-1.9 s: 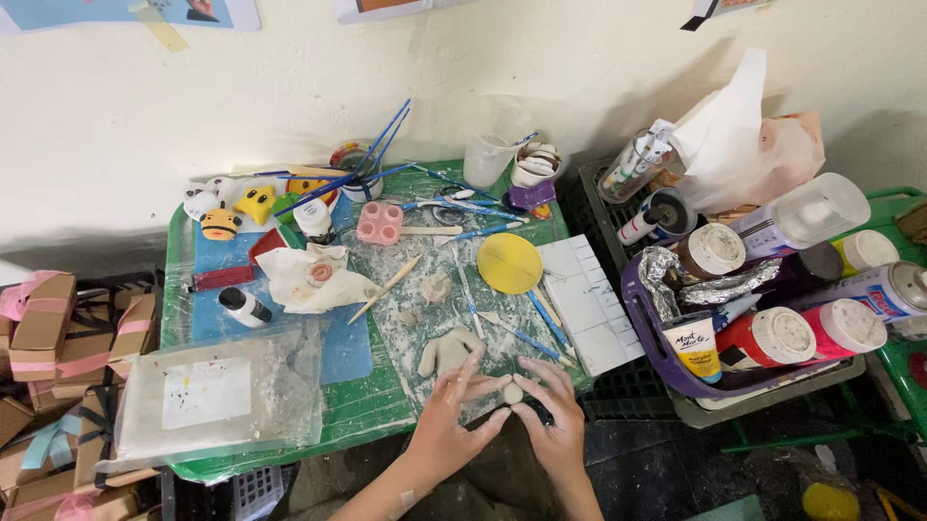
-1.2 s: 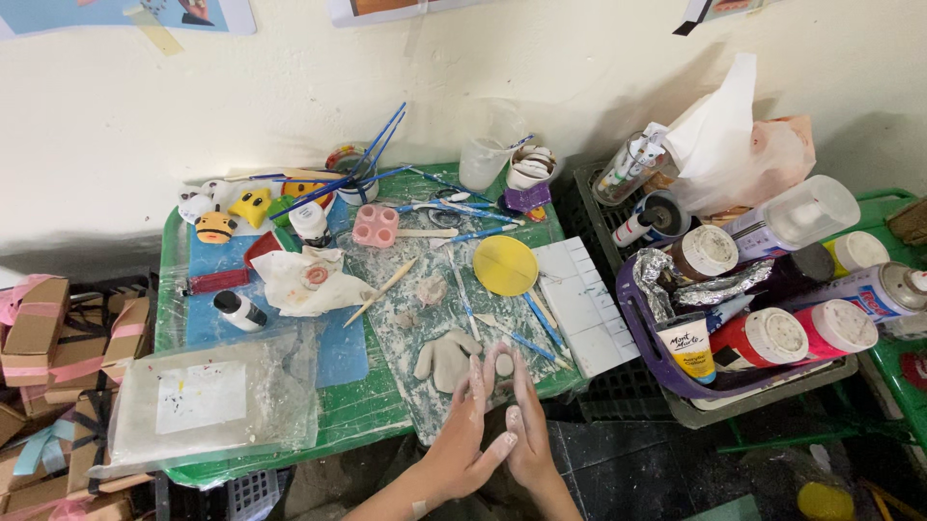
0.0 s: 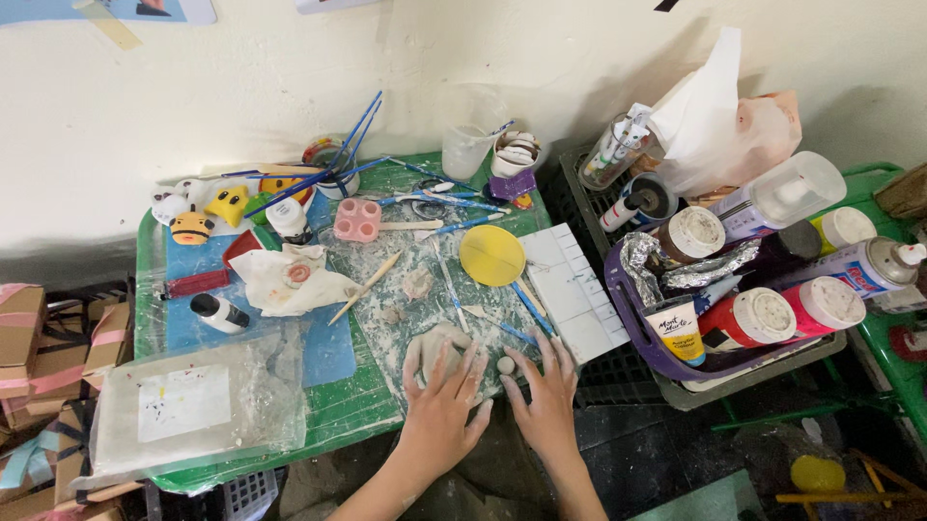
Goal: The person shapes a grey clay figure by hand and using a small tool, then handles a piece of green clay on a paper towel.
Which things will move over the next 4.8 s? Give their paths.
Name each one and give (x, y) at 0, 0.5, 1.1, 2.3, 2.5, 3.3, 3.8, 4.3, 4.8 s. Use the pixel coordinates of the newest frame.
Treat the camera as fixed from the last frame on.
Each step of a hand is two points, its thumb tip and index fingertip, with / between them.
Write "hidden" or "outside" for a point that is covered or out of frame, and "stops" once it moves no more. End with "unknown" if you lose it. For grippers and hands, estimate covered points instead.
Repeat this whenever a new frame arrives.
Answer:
blue sculpting tool with white spade tip: (508, 329) (508, 329) (508, 329) (543, 347) (560, 383) (532, 378) (535, 371) (528, 348) (540, 354)
left hand: (488, 408)/(481, 357) (494, 391)/(492, 362) (497, 408)/(490, 374) (482, 381)/(488, 347) (481, 373)/(489, 353) (479, 372)/(483, 358) (472, 374)/(481, 348) (474, 375)/(483, 358) (486, 388)/(480, 358)
right hand: (506, 379)/(509, 350) (506, 397)/(512, 362) (509, 393)/(509, 362) (545, 358)/(541, 337) (553, 390)/(550, 375) (529, 385)/(522, 373) (538, 378)/(525, 370) (526, 358)/(520, 355) (540, 356)/(538, 344)

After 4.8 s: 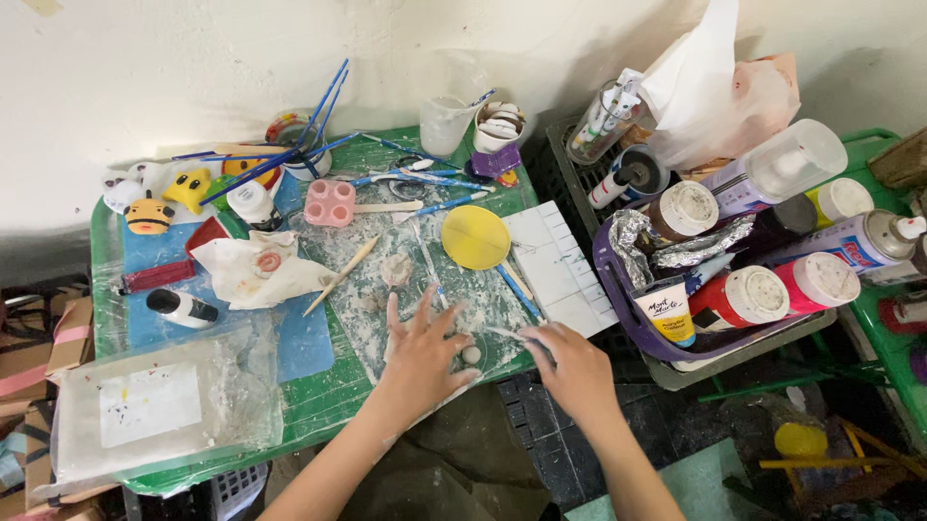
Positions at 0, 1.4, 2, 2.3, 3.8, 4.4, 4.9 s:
small grey clay ball: (471, 355) (330, 353) (323, 349) (321, 350) (342, 365) stops
blue sculpting tool with white spade tip: (529, 342) hidden (496, 320) stops
thin blue sculpting tool with white tips: (430, 266) (430, 266) (474, 286) (475, 361) (475, 370) (485, 372) (480, 378)
left hand: (473, 379)/(466, 348) (346, 374)/(331, 334) (340, 365)/(338, 330) (347, 361)/(338, 325) (369, 383)/(361, 348) stops
right hand: (528, 345)/(526, 332) (450, 280)/(453, 269) (477, 299)/(479, 281) (472, 367)/(474, 351) (473, 376)/(468, 362) (477, 376)/(472, 365) (470, 383)/(467, 372)

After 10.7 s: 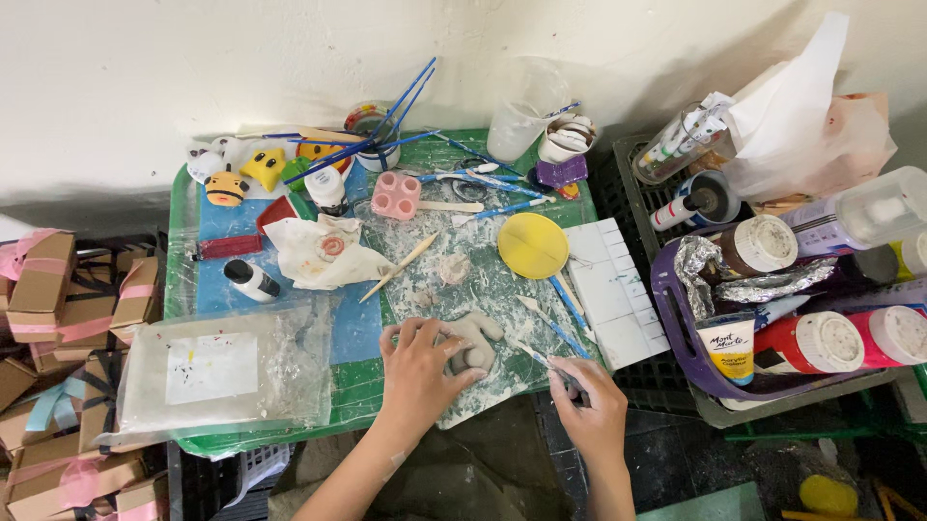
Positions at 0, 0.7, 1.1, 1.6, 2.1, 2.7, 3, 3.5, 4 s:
left hand: (476, 377)/(465, 348) (480, 390)/(461, 348) (444, 390)/(431, 350) (440, 377)/(434, 345) (435, 373)/(428, 344) (475, 375)/(467, 346) (473, 376)/(474, 348) (477, 380)/(474, 347) (461, 383)/(455, 347)

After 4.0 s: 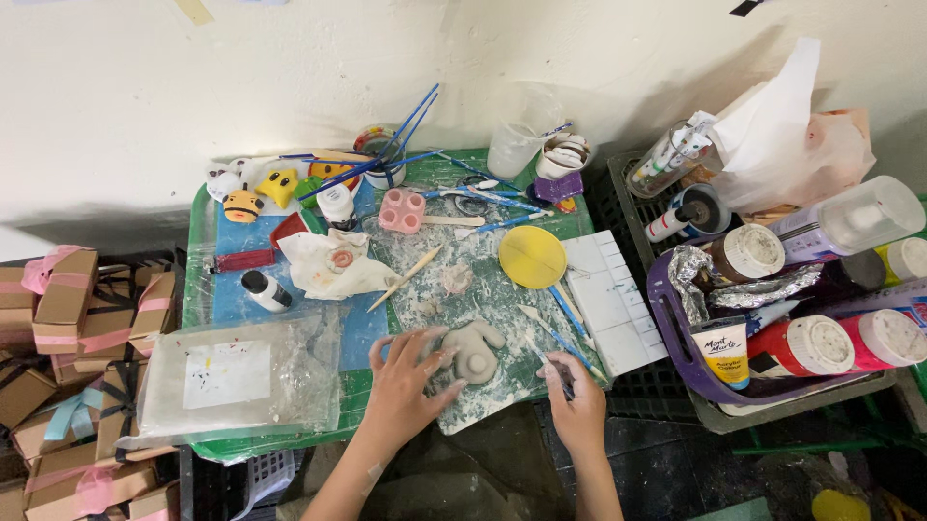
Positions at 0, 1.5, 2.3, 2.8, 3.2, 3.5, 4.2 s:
small grey clay ball: (477, 365) (430, 347) (431, 350) (432, 351) (420, 349) (394, 348) (397, 338)
thin blue sculpting tool with white tips: (555, 369) (519, 381) (520, 383) (517, 385) (554, 366) (547, 339) (536, 342)
blue-handled paintbrush: (555, 130) (555, 130) (555, 130) (555, 130) (555, 130) (555, 130) (572, 118)
left hand: (459, 389)/(452, 353) (432, 366)/(425, 335) (433, 368)/(426, 338) (435, 369)/(424, 337) (424, 362)/(413, 338) (398, 359)/(393, 346) (389, 349)/(392, 326)
right hand: (548, 368)/(548, 357) (518, 388)/(519, 373) (518, 386)/(518, 374) (517, 390)/(516, 378) (544, 364)/(541, 349) (530, 332)/(533, 315) (603, 105)/(596, 110)

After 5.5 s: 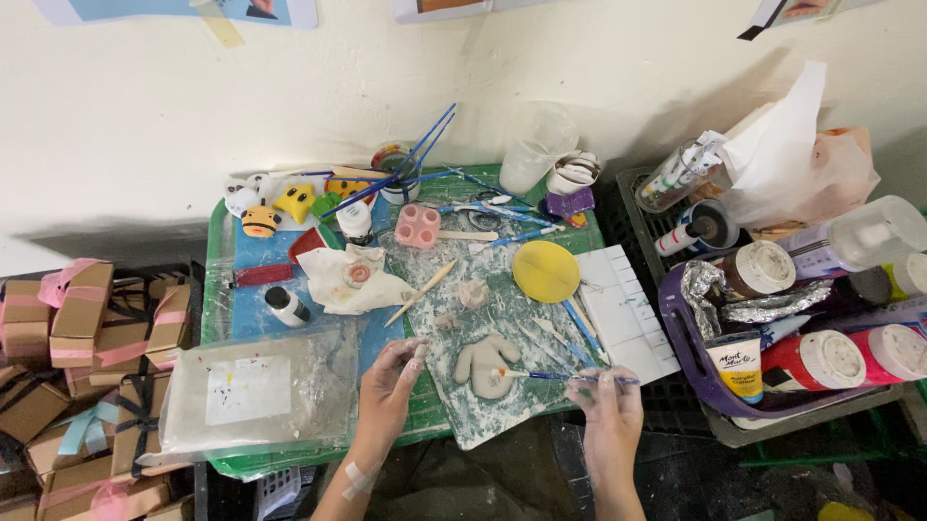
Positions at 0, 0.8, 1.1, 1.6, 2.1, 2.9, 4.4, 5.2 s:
small grey clay ball: (420, 352) (419, 352) (421, 351) (422, 352) (421, 351) (429, 369) (435, 374) (429, 365)
blue-handled paintbrush: (563, 376) (575, 379) (567, 388) (573, 385) (575, 386) (510, 401) (518, 384) (507, 409)
left hand: (419, 360)/(425, 345) (419, 363)/(423, 345) (420, 363)/(425, 345) (422, 364)/(427, 346) (420, 364)/(420, 334) (428, 384)/(427, 356) (433, 391)/(429, 364) (427, 380)/(422, 356)
right hand: (606, 375)/(605, 372) (613, 384)/(618, 374) (604, 394)/(611, 377) (606, 391)/(612, 383) (610, 390)/(614, 382) (546, 416)/(544, 406) (559, 384)/(553, 368) (538, 435)/(532, 427)

